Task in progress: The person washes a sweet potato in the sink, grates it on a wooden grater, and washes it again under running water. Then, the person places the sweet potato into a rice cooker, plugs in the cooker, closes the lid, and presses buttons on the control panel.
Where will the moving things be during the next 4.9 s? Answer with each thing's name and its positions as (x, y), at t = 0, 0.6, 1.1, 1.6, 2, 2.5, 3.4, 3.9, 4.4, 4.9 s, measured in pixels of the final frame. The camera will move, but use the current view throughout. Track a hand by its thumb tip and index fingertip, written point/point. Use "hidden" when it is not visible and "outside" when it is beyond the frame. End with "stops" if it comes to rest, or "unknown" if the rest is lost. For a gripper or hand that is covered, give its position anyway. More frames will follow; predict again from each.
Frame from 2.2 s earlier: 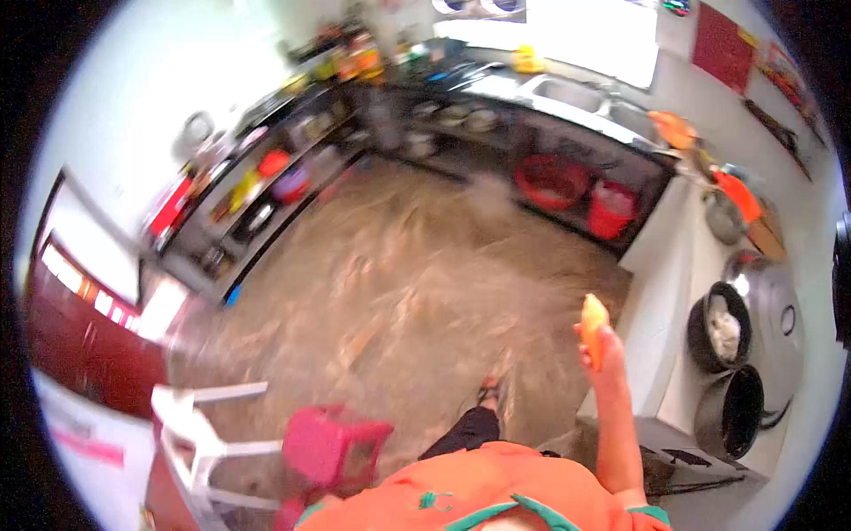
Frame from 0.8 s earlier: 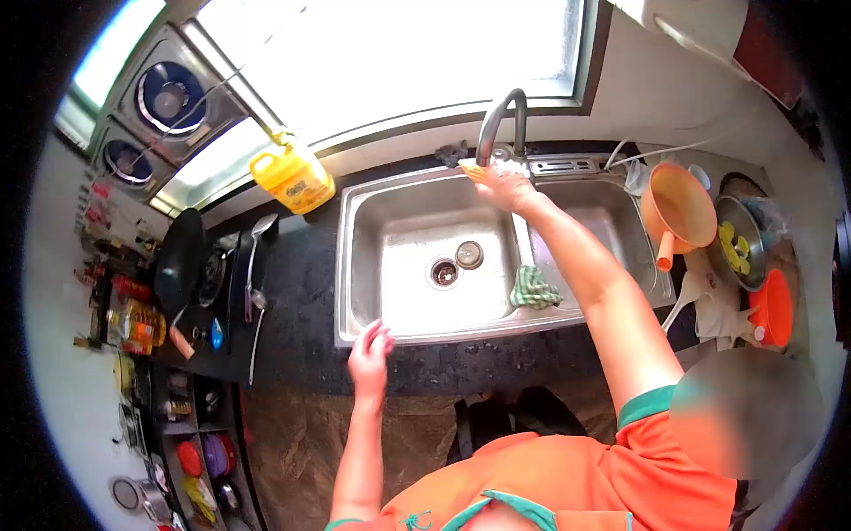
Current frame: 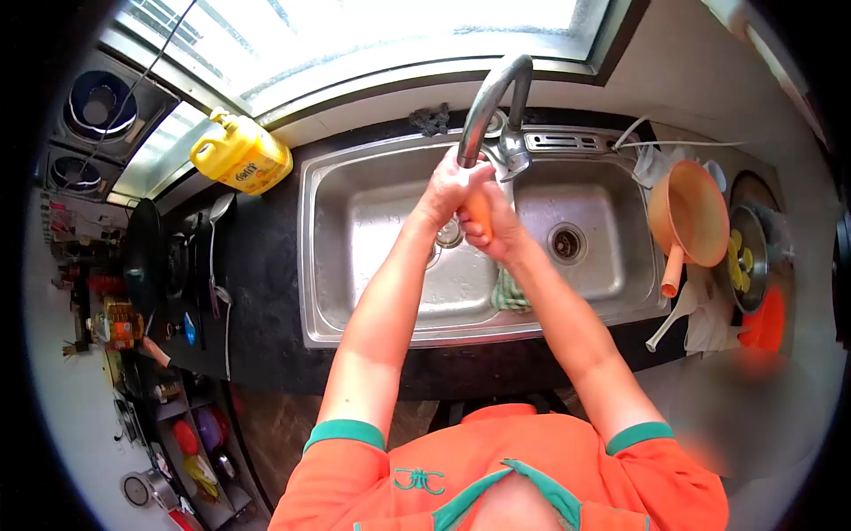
peeled orange sweet potato piece: (476, 207) (467, 208) (469, 205) (458, 210) (454, 207) (454, 204) (452, 211) (452, 217) (451, 229) (462, 198)
left hand: (486, 166)/(479, 157) (459, 178)/(470, 177) (438, 174)/(464, 177) (442, 182)/(458, 190) (434, 174)/(452, 185) (429, 170)/(450, 183) (458, 204)/(449, 178) (432, 192)/(453, 185) (450, 182)/(464, 180) (481, 193)/(463, 180)
right hand: (483, 176)/(461, 198) (476, 174)/(449, 199) (480, 178)/(453, 195) (462, 178)/(441, 199) (469, 213)/(450, 212) (477, 205)/(452, 210) (463, 187)/(435, 200) (472, 182)/(463, 192) (456, 168)/(453, 181) (508, 174)/(504, 181)

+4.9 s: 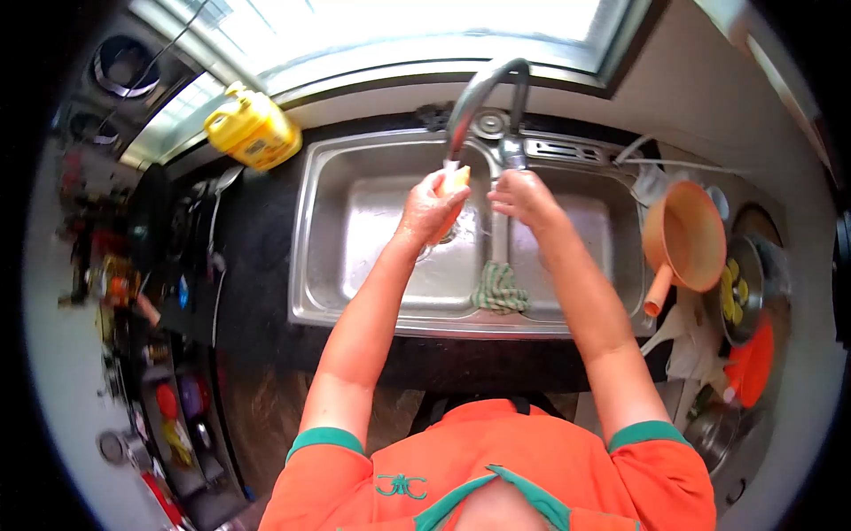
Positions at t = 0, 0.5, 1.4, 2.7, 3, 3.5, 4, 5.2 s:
peeled orange sweet potato piece: (451, 192) (331, 401) outside (203, 522) (132, 487) (122, 455) (127, 448) (120, 446)
chrome faucet handle: (515, 159) (490, 167) hidden hidden hidden hidden hidden hidden
left hand: (469, 190)/(455, 175) (400, 256)/(397, 256) (261, 525)/(261, 517) (209, 520)/(207, 523) (138, 487)/(133, 487) (128, 456)/(125, 455) (133, 451)/(130, 447) (117, 450)/(115, 448)
right hand: (500, 174)/(496, 182) (459, 220)/(461, 207) (247, 430)/(241, 418) (157, 447)/(158, 442) (127, 435)/(128, 433) (119, 422)/(119, 421) stops

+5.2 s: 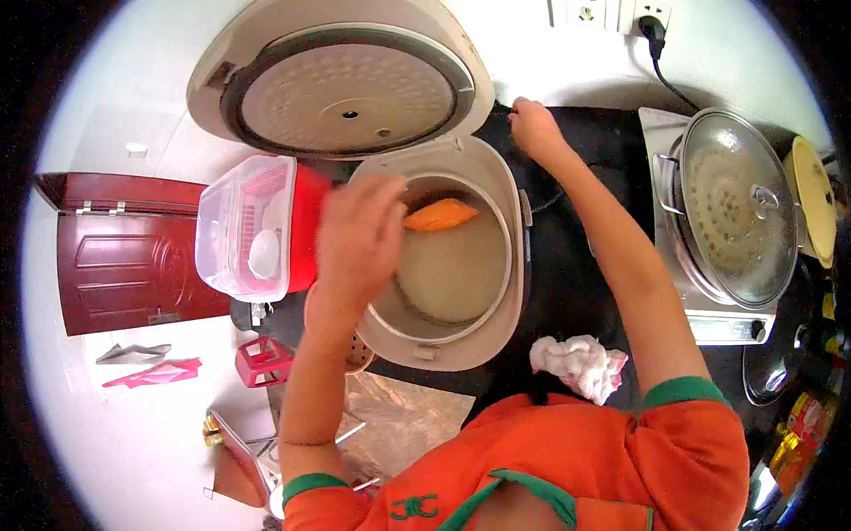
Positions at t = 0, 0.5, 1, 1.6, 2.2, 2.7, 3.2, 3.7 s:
beige rice cooker lid: (346, 88) (348, 76) (381, 240) (419, 251) (420, 257) (413, 265) stops
black rice cooker power plug: (504, 110) (562, 27) (593, 20) (588, 15) (584, 18) (578, 26) stops
left hand: (391, 208)/(394, 180) (209, 43)/(215, 20) (346, 402)/(327, 363) (428, 404)/(423, 380) (431, 399)/(424, 376) (416, 415)/(405, 399) (384, 448)/(375, 438) (360, 477)/(351, 470)
right hand: (512, 116)/(517, 115) (559, 47)/(573, 62) (590, 35)/(579, 52) (591, 27)/(579, 47) (588, 27)/(582, 51) (558, 125)/(565, 109) (514, 377)/(478, 365) (449, 402)/(420, 385)

